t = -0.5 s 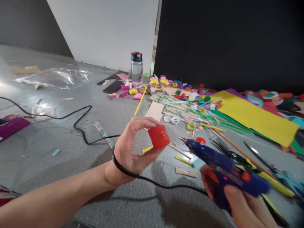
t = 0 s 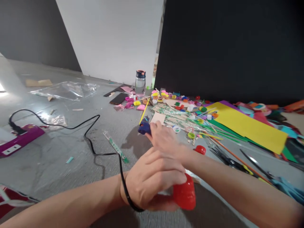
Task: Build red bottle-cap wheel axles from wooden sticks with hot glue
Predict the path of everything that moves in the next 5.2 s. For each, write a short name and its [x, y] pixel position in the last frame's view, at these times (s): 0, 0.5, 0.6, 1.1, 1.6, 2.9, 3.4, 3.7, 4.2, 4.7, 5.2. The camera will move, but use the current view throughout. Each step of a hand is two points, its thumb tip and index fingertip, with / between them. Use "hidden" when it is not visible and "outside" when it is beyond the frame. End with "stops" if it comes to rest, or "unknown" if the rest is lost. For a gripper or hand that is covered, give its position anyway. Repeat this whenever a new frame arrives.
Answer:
red bottle-cap wheel: [184, 193] [172, 158] [174, 160] [178, 164] [184, 172] [182, 171] [177, 168] stops
blue hot glue gun: [145, 128] [129, 135] stops
bunch of short wooden sticks: [190, 178] [190, 178] [190, 178] [189, 177] [201, 179] [198, 176] [194, 170] [193, 172] [187, 171] [185, 170] [189, 171]
left hand: [186, 208]/[190, 180] [176, 169]/[175, 149] [178, 173]/[177, 151] [179, 171]/[184, 155] [180, 173]/[193, 164] [180, 172]/[194, 165] [179, 173]/[181, 162] [179, 172]/[182, 162] [180, 173]/[182, 163] [178, 174]/[181, 163] [178, 174]/[181, 159]
right hand: [147, 133]/[151, 129] [149, 140]/[149, 138] [168, 144]/[169, 146] [194, 178]/[194, 184] [199, 174]/[201, 187] [198, 171]/[201, 185] [192, 174]/[190, 170] [191, 172]/[190, 171] [191, 171]/[190, 174] [190, 171]/[187, 173] [191, 173]/[187, 167]

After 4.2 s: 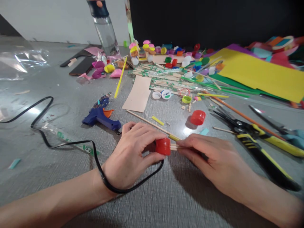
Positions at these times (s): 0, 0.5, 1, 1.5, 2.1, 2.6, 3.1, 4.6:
red bottle-cap wheel: [163, 146] [162, 146] [162, 145] [159, 139] [156, 144] stops
left hand: [166, 154]/[169, 142] [164, 155]/[168, 141] [165, 155]/[168, 136] [163, 146]/[161, 121] [147, 138]/[141, 142] [98, 183]/[111, 179] [26, 214]/[59, 182] [61, 142]/[78, 134]
right hand: [181, 149]/[180, 152] [179, 148]/[176, 152] [181, 152]/[176, 145] [204, 137]/[198, 132] [168, 187]/[145, 178] [141, 184]/[140, 188] [147, 178]/[145, 181] [249, 85]/[245, 85]

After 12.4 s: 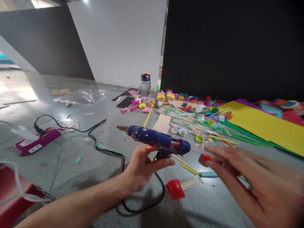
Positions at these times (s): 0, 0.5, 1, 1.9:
blue hot glue gun: [157, 141] [154, 133] [200, 118] outside
translucent glue stick: [208, 155] [211, 145] [256, 151] hidden
left hand: [176, 164]/[174, 157] [180, 156]/[176, 149] [221, 151]/[208, 147] [191, 190]/[196, 177]
right hand: [213, 166]/[207, 152] [192, 181]/[185, 165] [196, 142]/[195, 147] outside/[290, 159]

